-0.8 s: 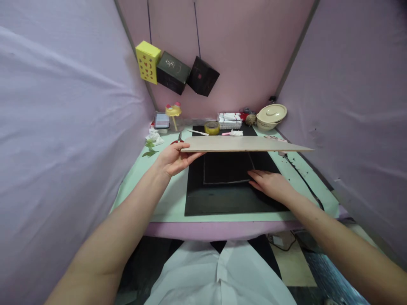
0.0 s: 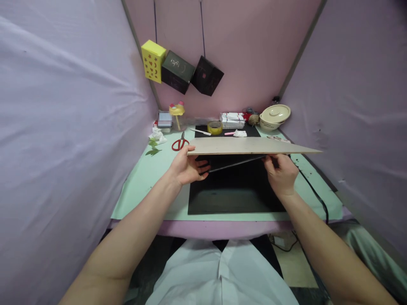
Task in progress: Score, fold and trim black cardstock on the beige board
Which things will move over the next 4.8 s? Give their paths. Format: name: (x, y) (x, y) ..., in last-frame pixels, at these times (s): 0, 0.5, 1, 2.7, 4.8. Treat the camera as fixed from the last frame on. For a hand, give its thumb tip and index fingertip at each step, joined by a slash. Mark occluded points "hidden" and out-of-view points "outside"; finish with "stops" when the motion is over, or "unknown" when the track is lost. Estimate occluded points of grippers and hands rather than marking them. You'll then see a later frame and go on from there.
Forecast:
beige board: (248, 146) (250, 149) (251, 146) (233, 159) (233, 159)
black cardstock sheet: (232, 175) (232, 175) (232, 175) (256, 165) (226, 160)
crumpled white tissue: (240, 133) (240, 133) (240, 133) (240, 133) (160, 100)
clear plastic cardstock sleeve: (234, 163) (239, 164) (248, 162) (233, 194) (233, 194)
left hand: (197, 148)/(201, 155) (203, 157)/(206, 152) (203, 155)/(210, 149) (193, 179)/(192, 177) (158, 102)/(157, 98)
right hand: (268, 157)/(266, 158) (268, 162)/(266, 163) (237, 208)/(237, 184) (290, 210)/(277, 200) unknown

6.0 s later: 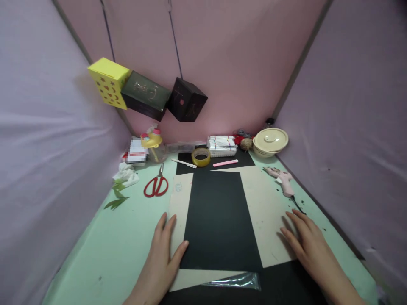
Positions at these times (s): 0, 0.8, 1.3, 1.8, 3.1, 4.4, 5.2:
black cardstock sheet: (219, 216) (219, 216) (218, 220) (217, 224) (219, 217) (221, 212) (220, 214)
left hand: (182, 238)/(177, 215) (190, 254)/(187, 222) (200, 276)/(200, 248) (194, 288)/(203, 279) (205, 278)/(210, 271) (208, 257)/(206, 266) (197, 272)/(197, 274)
right hand: (282, 229)/(283, 214) (272, 263)/(271, 235) (254, 284)/(246, 257) (265, 281)/(257, 273) (249, 273)/(243, 275) (234, 259)/(239, 269) (246, 273)/(243, 272)

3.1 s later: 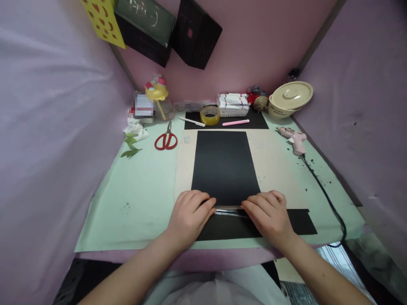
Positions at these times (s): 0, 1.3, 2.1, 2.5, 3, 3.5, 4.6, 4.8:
left hand: (210, 205)/(215, 201) (213, 194)/(211, 200) (204, 202)/(203, 204) (205, 200)/(202, 205) (204, 194)/(198, 202) (204, 194)/(197, 200) (199, 195)/(192, 196) (223, 216)/(226, 198)
right hand: (249, 205)/(244, 205) (236, 196)/(240, 203) (246, 206)/(243, 205) (245, 203)/(245, 206) (246, 198)/(250, 205) (253, 196)/(257, 203) (249, 196)/(263, 201) (249, 197)/(262, 202)

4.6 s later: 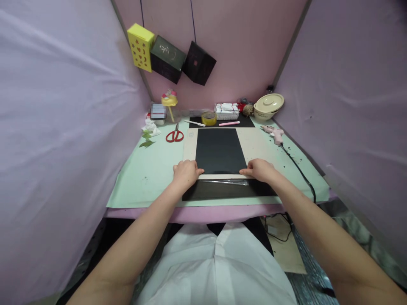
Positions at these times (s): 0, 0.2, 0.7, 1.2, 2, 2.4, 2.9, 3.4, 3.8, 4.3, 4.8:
left hand: (201, 169)/(196, 171) (219, 179)/(222, 168) (234, 192)/(226, 170) (233, 191)/(224, 170) (230, 192)/(217, 167) (234, 191)/(224, 171) (198, 172)/(203, 167) (199, 171)/(201, 164) (199, 171)/(202, 165) (217, 185)/(214, 173) (212, 191)/(204, 176)
right hand: (240, 171)/(250, 175) (240, 172)/(250, 175) (242, 170)/(240, 166) (232, 181)/(225, 173) (231, 183)/(230, 172) (229, 177)/(224, 172) (221, 177)/(217, 171) (217, 179)/(214, 173) (217, 180)/(214, 174) (220, 181)/(214, 173) (238, 181)/(234, 172)

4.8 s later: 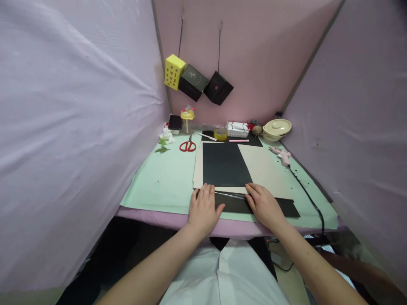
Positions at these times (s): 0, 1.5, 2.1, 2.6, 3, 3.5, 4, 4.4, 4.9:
left hand: (222, 202)/(215, 186) (229, 173)/(217, 178) (214, 174)/(205, 179) (192, 180)/(203, 182) (207, 194)/(214, 185) (227, 200)/(226, 186) (218, 198)/(216, 185) (212, 196)/(213, 184) (202, 198)/(206, 188)
right hand: (247, 195)/(243, 186) (238, 176)/(250, 182) (255, 180)/(268, 188) (271, 189)/(265, 190) (258, 193)/(251, 192) (234, 195)/(229, 185) (255, 195)/(252, 188) (253, 194)/(250, 185) (253, 194)/(249, 194)

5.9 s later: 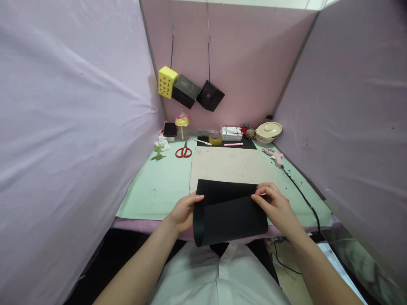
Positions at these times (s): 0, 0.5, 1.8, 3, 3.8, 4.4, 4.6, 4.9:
black cardstock sheet: (230, 213) (230, 207) (227, 197) (227, 198) (227, 198) (224, 199) (225, 198) (231, 197)
left hand: (205, 197)/(210, 193) (202, 201)/(202, 176) (206, 183)/(203, 183) (207, 184)/(205, 183) (206, 184)/(205, 184) (204, 183)/(202, 183) (205, 183)/(203, 182) (208, 181)/(205, 181)
right hand: (255, 194)/(257, 199) (252, 186)/(253, 191) (252, 180)/(252, 183) (251, 182)/(252, 184) (251, 182)/(252, 183) (250, 182)/(253, 187) (251, 180)/(254, 186) (254, 177)/(255, 182)

